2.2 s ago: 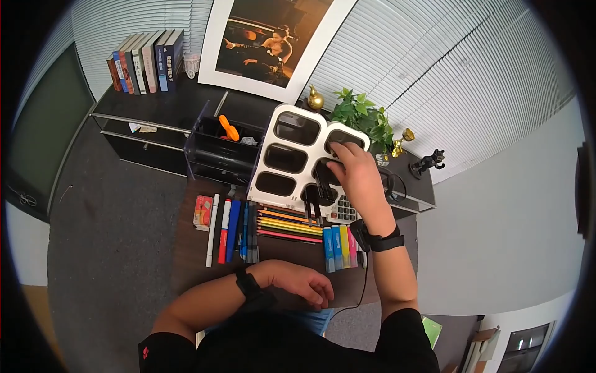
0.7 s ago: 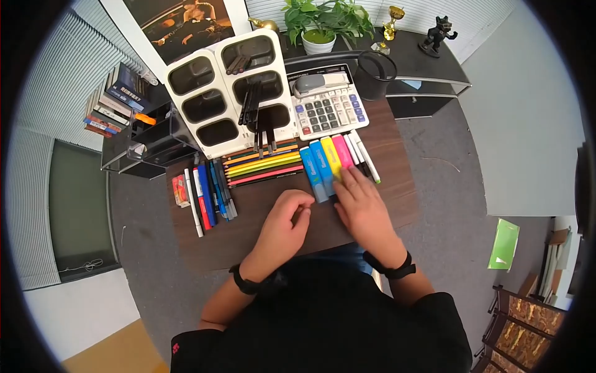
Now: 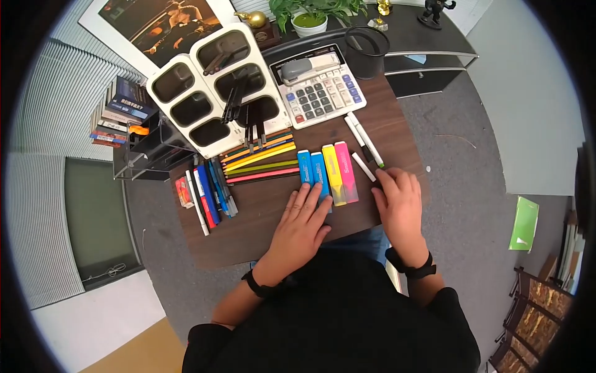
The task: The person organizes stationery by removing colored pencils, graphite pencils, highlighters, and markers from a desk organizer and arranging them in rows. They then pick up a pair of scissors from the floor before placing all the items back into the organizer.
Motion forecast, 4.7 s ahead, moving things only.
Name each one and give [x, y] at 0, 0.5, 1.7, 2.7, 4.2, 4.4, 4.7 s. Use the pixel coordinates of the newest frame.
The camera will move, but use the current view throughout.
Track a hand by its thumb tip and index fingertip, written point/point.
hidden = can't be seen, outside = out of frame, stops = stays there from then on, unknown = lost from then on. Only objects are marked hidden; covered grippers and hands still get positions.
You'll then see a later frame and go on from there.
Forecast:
bunch of white markers: [365, 154] [365, 143] [283, 236] [268, 214] [116, 136] [117, 136] [122, 136]
pair of blue highlighters: [314, 175] [310, 178] [292, 189] stops
left hand: [327, 228]/[329, 199] [318, 231]/[320, 202] [279, 245]/[295, 231] [261, 227]/[264, 212] [114, 137]/[117, 138] [116, 135]/[119, 139] [124, 136]/[125, 135]
right hand: [376, 193]/[379, 172] [369, 160]/[369, 137] [289, 262]/[281, 258] [284, 228]/[277, 210] [339, 222]/[334, 214] stops

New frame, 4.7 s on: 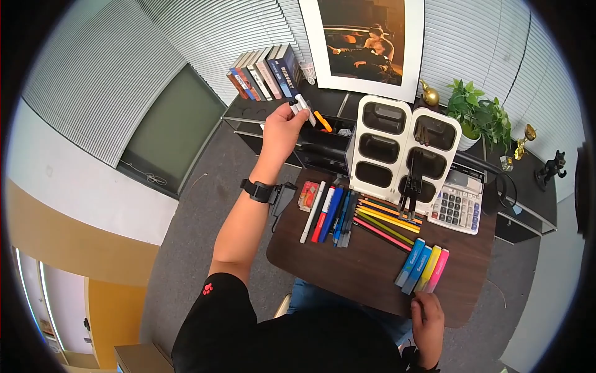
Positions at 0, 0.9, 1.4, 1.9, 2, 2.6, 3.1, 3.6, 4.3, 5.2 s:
pair of blue highlighters: [413, 266] [413, 266] [420, 261] [414, 269] [417, 266] [402, 281] [398, 287] [397, 286] [364, 227] [383, 182]
yellow and pink highlighter pair: [433, 270] [433, 267] [437, 257] [431, 270] [434, 270] [427, 278] stops
left hand: [306, 112]/[303, 111] [298, 200]/[294, 192] [299, 208]/[297, 198] [389, 301]/[403, 286] [396, 305]/[412, 289] [374, 307]/[389, 301] [367, 309]/[383, 304] [368, 308]/[383, 300] [339, 248]/[344, 230] [368, 192]/[372, 175]
right hand: [416, 304]/[418, 296] [431, 285]/[442, 272] [416, 275]/[445, 252] [417, 292]/[435, 271] [416, 297]/[432, 274] [417, 303]/[426, 282] [423, 299]/[433, 281] [389, 313]/[393, 299] [406, 310]/[408, 299] [419, 306]/[426, 293]

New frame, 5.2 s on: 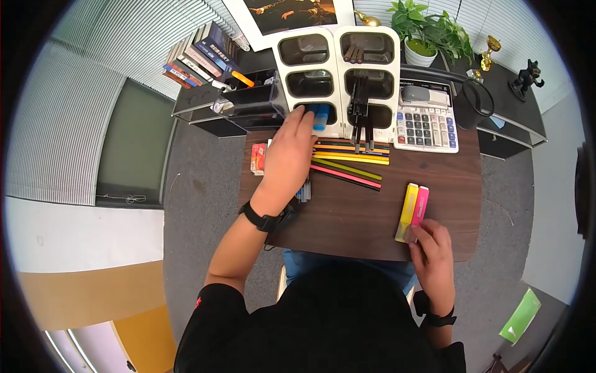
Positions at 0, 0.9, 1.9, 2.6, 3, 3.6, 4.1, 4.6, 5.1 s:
yellow and pink highlighter pair: [412, 213] [392, 212] [305, 157] [318, 121] [318, 117] stops
left hand: [312, 135]/[309, 115] [379, 266]/[394, 231] [292, 199]/[297, 174] [317, 135]/[319, 112] [318, 137]/[318, 116] [313, 127]/[313, 109] [307, 128]/[299, 109] [319, 130]/[306, 108] [328, 126]/[317, 107]
right hand: [411, 248]/[414, 231] [413, 240]/[408, 227] [418, 234]/[412, 230] [422, 233]/[416, 229] stops

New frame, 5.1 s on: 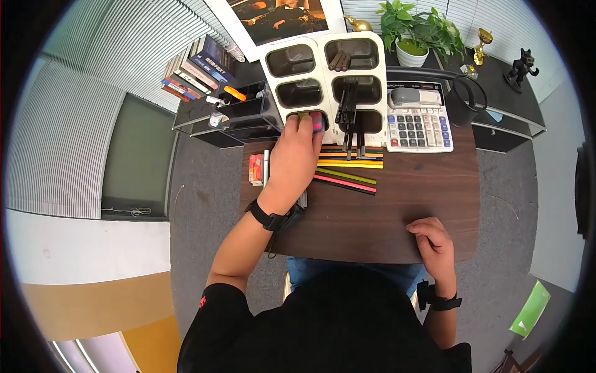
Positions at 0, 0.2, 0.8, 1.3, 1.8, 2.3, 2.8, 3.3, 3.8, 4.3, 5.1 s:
bunch of colored pencils: [346, 168] [346, 168] [349, 167] [349, 169] [357, 182] [361, 199] [386, 210] [392, 214] [373, 233] [317, 203] [361, 214]
left hand: [320, 134]/[308, 116] [312, 137]/[305, 122] [344, 185]/[339, 152] [344, 188]/[340, 154] [347, 199]/[354, 169] [359, 213]/[368, 185] [324, 254]/[328, 244] [348, 255]/[355, 250] [356, 252]/[364, 227] [330, 202]/[335, 201] [368, 250]/[374, 221]
right hand: [420, 234]/[414, 230] [420, 235]/[414, 229] [419, 235]/[414, 230] [418, 235]/[412, 229] [418, 234]/[411, 229] [369, 220]/[371, 186] [393, 230]/[402, 220] [399, 231]/[409, 223] [369, 252]/[373, 237] [355, 236]/[359, 206] [341, 213]/[340, 192]

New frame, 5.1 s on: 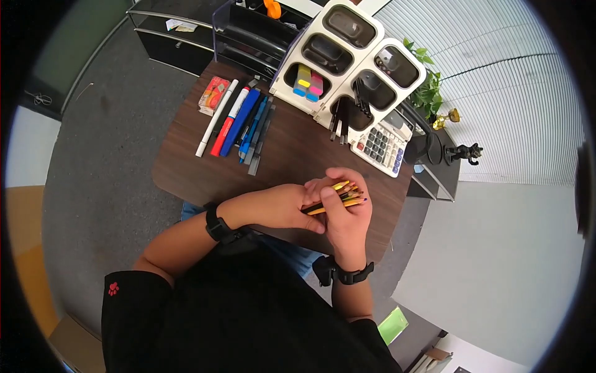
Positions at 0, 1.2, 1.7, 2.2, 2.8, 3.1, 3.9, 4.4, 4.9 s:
bunch of colored pencils: [333, 199] [293, 148] [320, 124] [289, 168] [297, 190] [310, 141] [310, 102] [284, 106] [296, 102]
dark green pencil: hidden hidden [326, 136] [323, 141] [319, 149] [317, 153] [342, 147] [318, 82] [316, 62]
left hand: [322, 235]/[327, 208] [319, 176]/[316, 179] [333, 145]/[345, 150] [256, 207]/[259, 224] [270, 226]/[272, 230] [296, 195]/[301, 208] [318, 128]/[328, 140] [251, 147]/[254, 170] [273, 142]/[267, 162]
right hand: [320, 190]/[330, 170] [328, 194]/[344, 173] [309, 186]/[312, 186] [330, 153]/[337, 133] [302, 117]/[318, 95] [336, 154]/[335, 146] [330, 202]/[332, 208] [331, 87]/[319, 104] [328, 90]/[305, 103]

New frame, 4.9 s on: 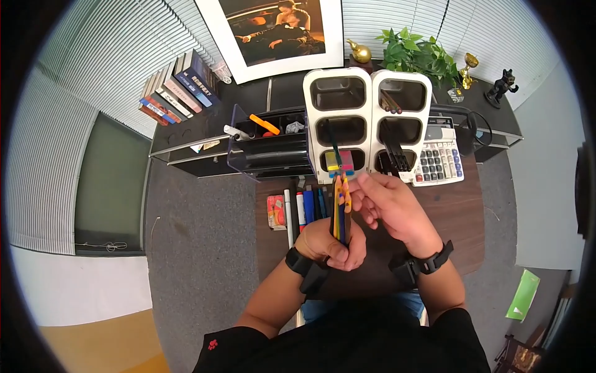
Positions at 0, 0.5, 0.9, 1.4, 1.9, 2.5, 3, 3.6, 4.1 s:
bunch of colored pencils: [341, 211] [345, 206] [350, 209] [327, 211] [329, 208] [334, 210] [335, 209] [340, 210] [345, 211]
brown pencil: [357, 205] [355, 211] [356, 212] [374, 169] [341, 147] stops
left hand: [340, 260]/[344, 268] [356, 223]/[373, 213] [366, 235]/[384, 226] [334, 264]/[336, 268] [337, 259]/[340, 265] [341, 262]/[344, 266] [343, 260]/[347, 265] [358, 241]/[363, 224] [355, 242]/[371, 232]
right hand: [360, 175]/[349, 194] [379, 264]/[385, 257] [371, 261]/[380, 256] [395, 210]/[396, 225] [353, 154]/[344, 171] [339, 148]/[326, 158] [353, 158]/[339, 173] [369, 257]/[375, 245] [365, 266]/[370, 259]

